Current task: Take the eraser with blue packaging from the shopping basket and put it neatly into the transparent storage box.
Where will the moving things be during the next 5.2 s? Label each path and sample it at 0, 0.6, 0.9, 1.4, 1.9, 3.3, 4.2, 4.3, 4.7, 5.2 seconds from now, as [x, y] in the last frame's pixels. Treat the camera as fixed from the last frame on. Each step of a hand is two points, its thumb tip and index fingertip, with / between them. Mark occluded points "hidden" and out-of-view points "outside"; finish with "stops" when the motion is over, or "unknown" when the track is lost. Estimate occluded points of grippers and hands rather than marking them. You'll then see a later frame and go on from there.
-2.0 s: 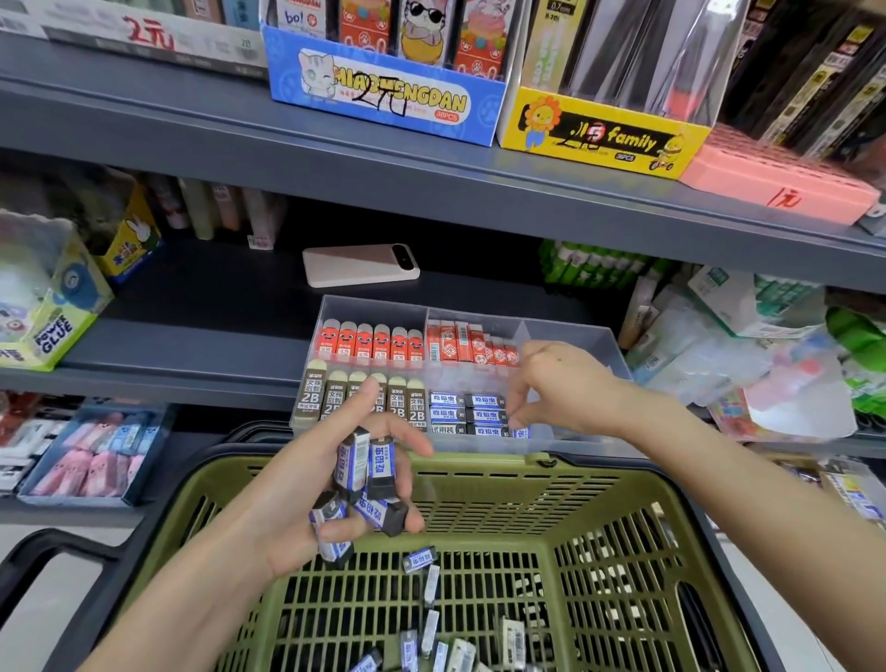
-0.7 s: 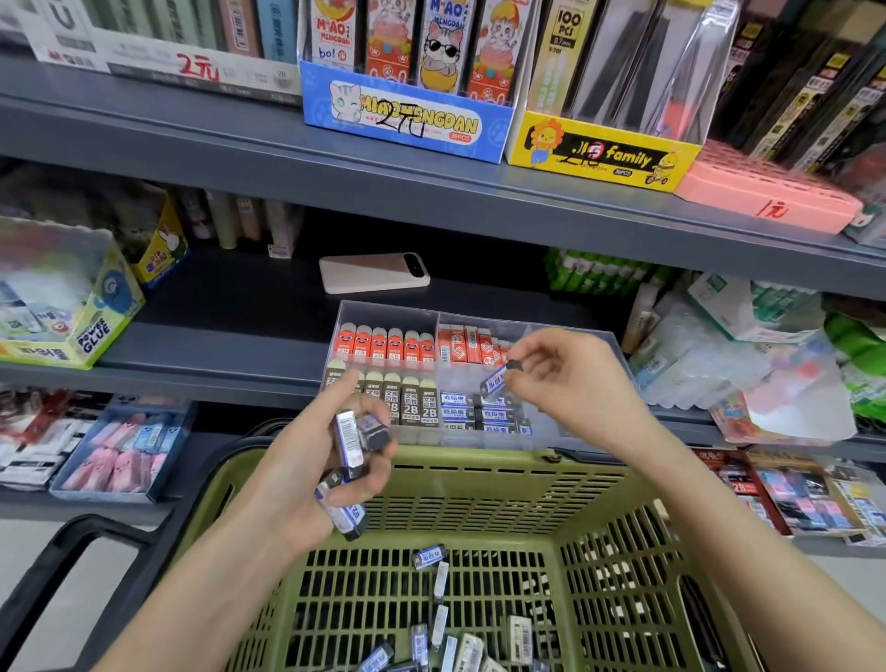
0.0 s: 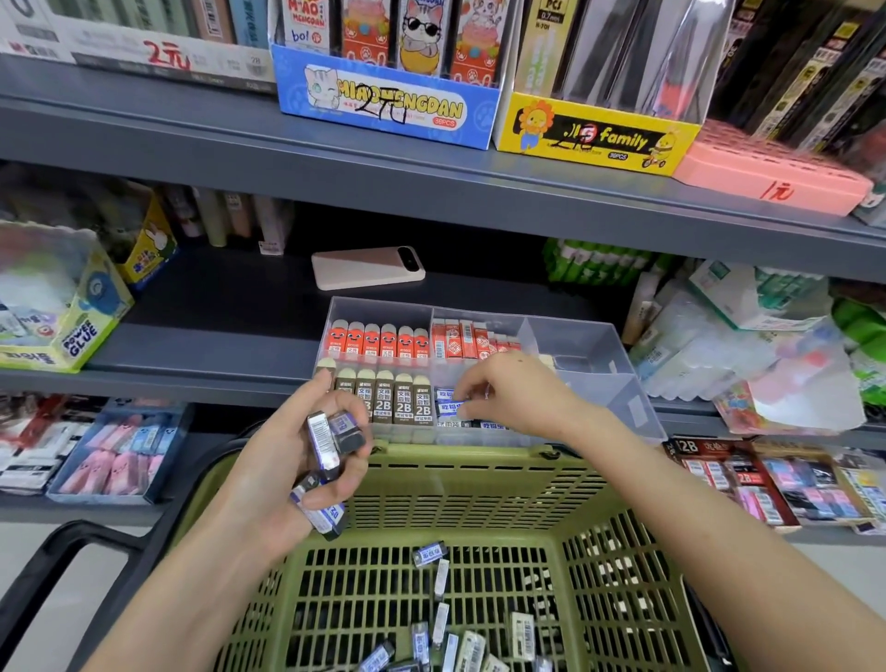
handful of blue erasers: [328, 468] [337, 466] [356, 476] [385, 501] [346, 478] hidden hidden hidden hidden hidden
blue-packaged eraser: [346, 432] [357, 430] [380, 445] [428, 422] [453, 411] hidden hidden hidden hidden hidden
blue-packaged eraser: [323, 445] [333, 442] [354, 446] [395, 479] [356, 440] [457, 396] [459, 400] [460, 400] [461, 403] hidden
blue-packaged eraser: hidden hidden hidden hidden hidden [360, 470] [453, 432] [471, 425] [537, 365] [480, 376]
left hand: [336, 374]/[365, 428] [340, 374]/[380, 423] [358, 377]/[406, 416] [400, 394]/[450, 480] [369, 418]/[396, 434] [362, 459]/[375, 396] [449, 412]/[465, 372] [468, 411]/[482, 366] [453, 404]/[461, 386] [480, 445]/[461, 414]
right hand: [454, 402]/[451, 395] [448, 394]/[470, 414] [356, 474]/[358, 428] [414, 421]/[416, 404] [450, 404]/[457, 406] [460, 389]/[452, 385] [450, 442]/[453, 409] [465, 433]/[474, 399] [530, 358]/[548, 358] [476, 378]/[484, 367]

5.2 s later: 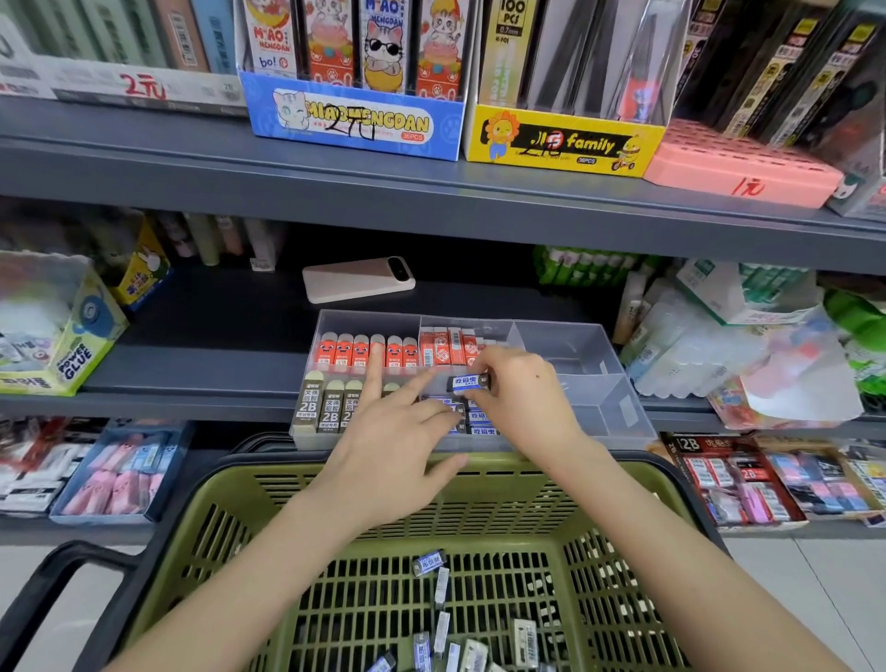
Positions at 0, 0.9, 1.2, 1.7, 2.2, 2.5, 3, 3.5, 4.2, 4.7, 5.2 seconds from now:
blue-packaged eraser: [469, 382] [445, 393] stops
left hand: [468, 451]/[451, 421] [455, 467]/[448, 431] [453, 467]/[449, 431] [455, 466]/[448, 431] [456, 466]/[439, 427] [459, 464]/[441, 428] [463, 462]/[447, 424] [461, 462]/[441, 434] [459, 463]/[438, 430] [364, 499]/[371, 482] [306, 558]/[322, 545]
right hand: [465, 385]/[473, 373] [466, 391]/[451, 394] [450, 389]/[454, 398] [457, 389]/[442, 388] [462, 380]/[462, 398] [461, 391]/[451, 386] [449, 388]/[445, 398] [454, 383]/[460, 375] [456, 389]/[446, 395] [452, 589]/[436, 577] outside/[399, 631]

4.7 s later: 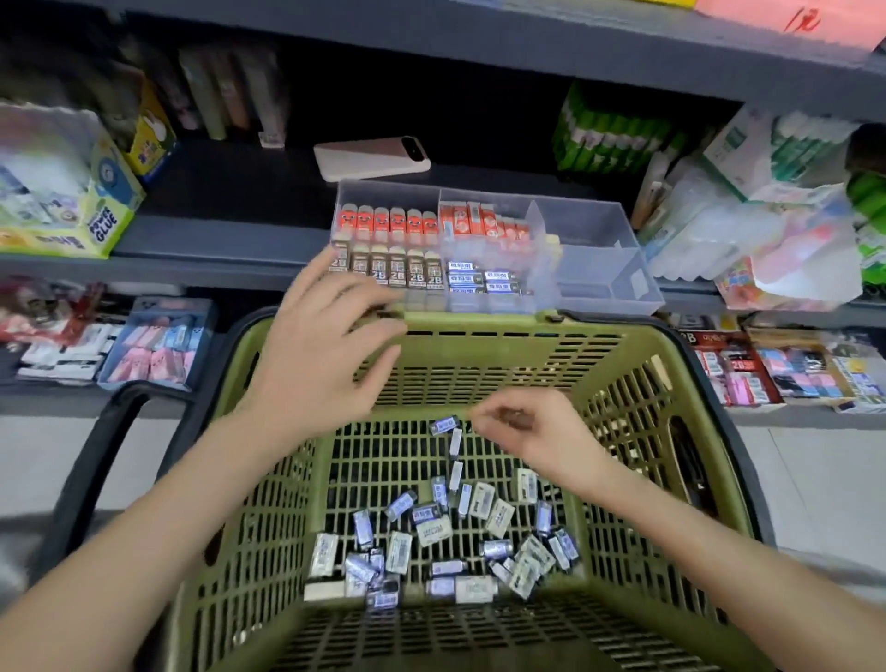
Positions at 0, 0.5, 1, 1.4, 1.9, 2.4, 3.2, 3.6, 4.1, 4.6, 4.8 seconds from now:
handful of blue erasers: hidden hidden hidden [417, 439] [378, 451] [393, 476] [329, 450] [368, 461] [392, 334] [394, 317] [399, 314]
blue-packaged eraser: [444, 425] [444, 425] [444, 425] [442, 427] [439, 428] [383, 462] hidden hidden hidden hidden hidden
blue-packaged eraser: [464, 499] [464, 499] [464, 499] [464, 499] [464, 499] [464, 499] [400, 494] [447, 418] [535, 262] [502, 280] [498, 282]
blue-packaged eraser: hidden hidden hidden hidden hidden hidden hidden hidden [434, 280] [437, 261] [445, 257]
left hand: [397, 342]/[402, 331] [346, 395]/[359, 386] [412, 425]/[419, 431] [432, 416]/[454, 428] [402, 434]/[405, 435] [423, 432]/[444, 459] [379, 409]/[373, 426] [436, 422]/[426, 444] [421, 291]/[439, 299] [421, 274]/[441, 282] [429, 272]/[451, 280]
right hand: [473, 423]/[459, 414] [416, 526]/[419, 478] [444, 463]/[446, 452] [472, 396]/[456, 386] [431, 436]/[442, 420] [432, 417]/[425, 429] [391, 507]/[392, 493] [423, 424]/[413, 435] [534, 253]/[540, 252] [507, 283]/[506, 292] [498, 282]/[535, 299]

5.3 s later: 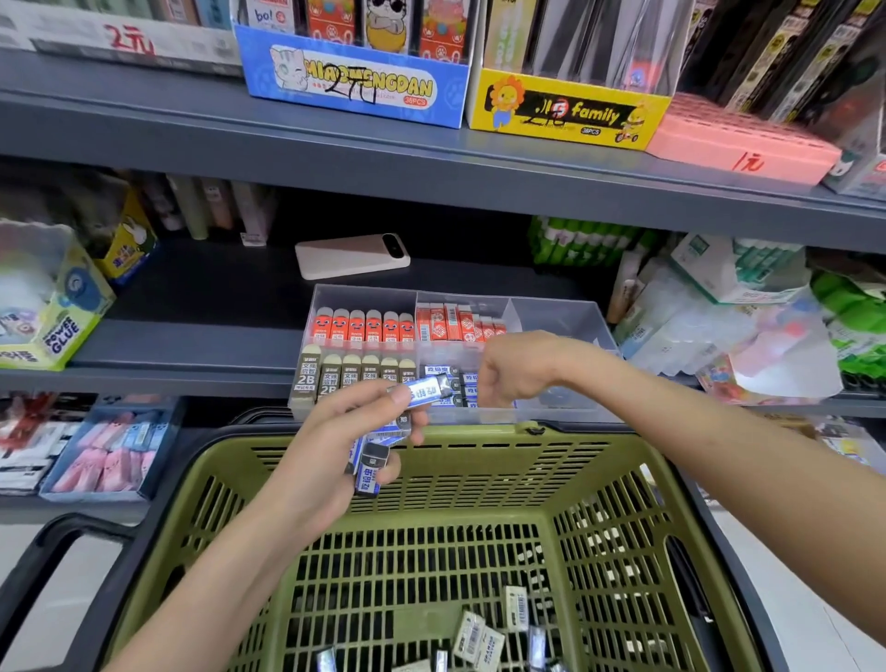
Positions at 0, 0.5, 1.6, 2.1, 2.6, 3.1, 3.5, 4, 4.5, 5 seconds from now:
handful of blue erasers: [375, 446] [371, 447] [376, 459] [369, 458] [364, 410] [395, 397] [377, 426] [370, 432] [380, 427] [388, 453]
blue-packaged eraser: [428, 389] [422, 390] [489, 352] [474, 379] [476, 378] [476, 378] [476, 378] hidden hidden hidden
blue-packaged eraser: hidden hidden hidden hidden [383, 428] [435, 383] [492, 340] [482, 384] stops
blue-packaged eraser: hidden hidden hidden hidden hidden hidden hidden hidden [391, 409] [467, 355]
left hand: [411, 400]/[432, 408] [408, 399]/[428, 405] [398, 371]/[436, 412] [384, 376]/[424, 412] [347, 336]/[379, 366] [407, 359]/[428, 373] [386, 365]/[404, 385] [378, 375]/[398, 394] [381, 367]/[425, 372] [404, 383]/[445, 404]
right hand: [493, 387]/[483, 395] [483, 388]/[475, 400] [481, 352]/[482, 330] [473, 366]/[458, 369] [376, 447]/[394, 456] [426, 394]/[422, 374] [488, 345]/[496, 342] [481, 365]/[493, 382] [445, 355]/[435, 343] [474, 359]/[472, 345]

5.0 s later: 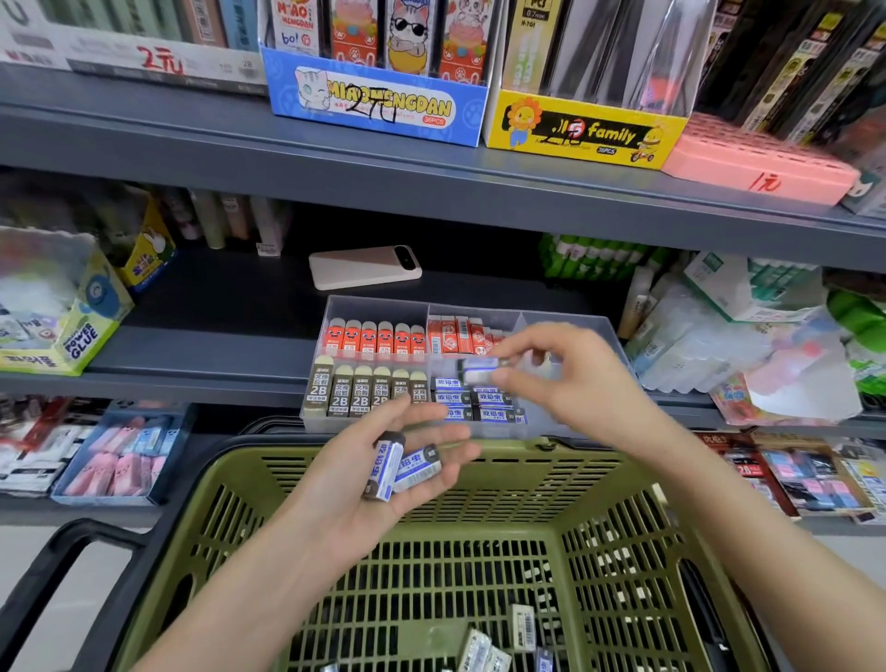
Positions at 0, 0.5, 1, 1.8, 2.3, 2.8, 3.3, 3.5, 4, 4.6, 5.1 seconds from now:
handful of blue erasers: [399, 467] [384, 469] [390, 466] [422, 460] hidden hidden hidden hidden hidden hidden hidden
blue-packaged eraser: [415, 467] [403, 467] [408, 462] [445, 454] [545, 367] [522, 396] [530, 411] [521, 413] stops
blue-packaged eraser: hidden hidden hidden hidden [380, 469] [369, 470] [366, 474] [365, 473] [365, 470] [389, 426] [475, 390]
left hand: [416, 396]/[457, 418] [412, 436]/[435, 433] [417, 432]/[438, 424] [444, 415]/[467, 385] [417, 428]/[442, 414] [405, 432]/[428, 417] [404, 437]/[425, 422] [404, 437]/[425, 421] [403, 432]/[422, 419] [380, 372]/[412, 354] [356, 412]/[355, 383]
right hand: [486, 374]/[484, 360] [506, 380]/[509, 373] [507, 378]/[507, 386] [433, 470]/[427, 435] [513, 382]/[546, 374] [497, 414]/[521, 395] [521, 409]/[510, 397] [508, 416]/[521, 413] [509, 404]/[516, 411] [375, 445]/[393, 426] [478, 400]/[471, 386]

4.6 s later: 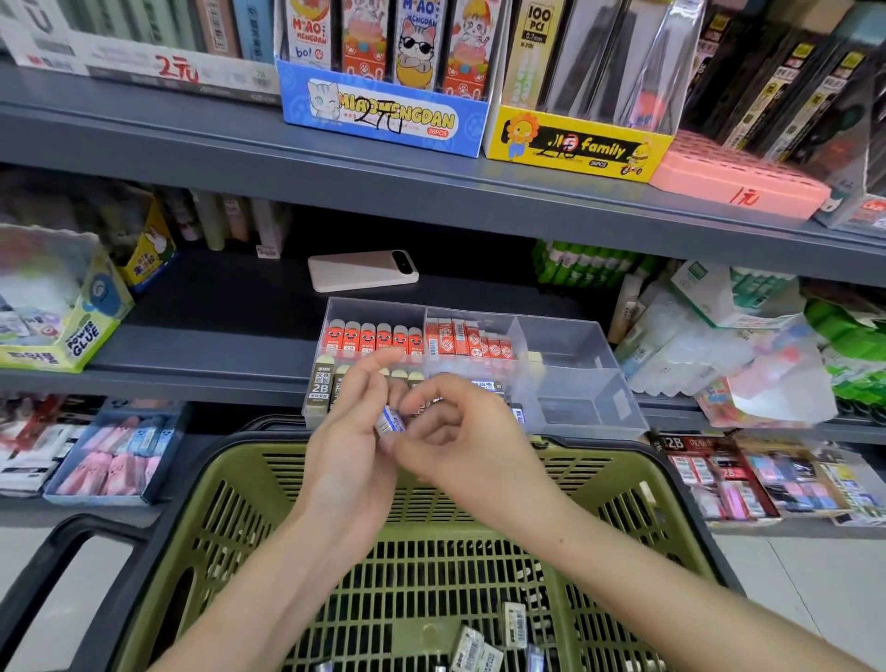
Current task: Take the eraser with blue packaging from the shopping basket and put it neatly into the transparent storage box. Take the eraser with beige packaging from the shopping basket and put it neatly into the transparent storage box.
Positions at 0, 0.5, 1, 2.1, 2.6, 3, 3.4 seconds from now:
blue-packaged eraser: [390, 421] [471, 390] [457, 401] hidden hidden hidden hidden
handful of beige erasers: hidden hidden hidden [489, 651] [492, 620] [426, 646] [401, 662]
beige-packaged eraser: [515, 625] [515, 625] [515, 625] [541, 619] [502, 614] hidden hidden
left hand: [382, 370]/[413, 353] [358, 408]/[356, 382] [352, 422]/[358, 383] outside/[485, 607] [490, 589]/[512, 594] [464, 638]/[469, 611] [455, 647]/[449, 626]
right hand: [378, 439]/[395, 421] [474, 400]/[468, 386] [461, 409]/[445, 411] [543, 646]/[530, 602] [497, 649]/[503, 612] outside/[508, 663] outside

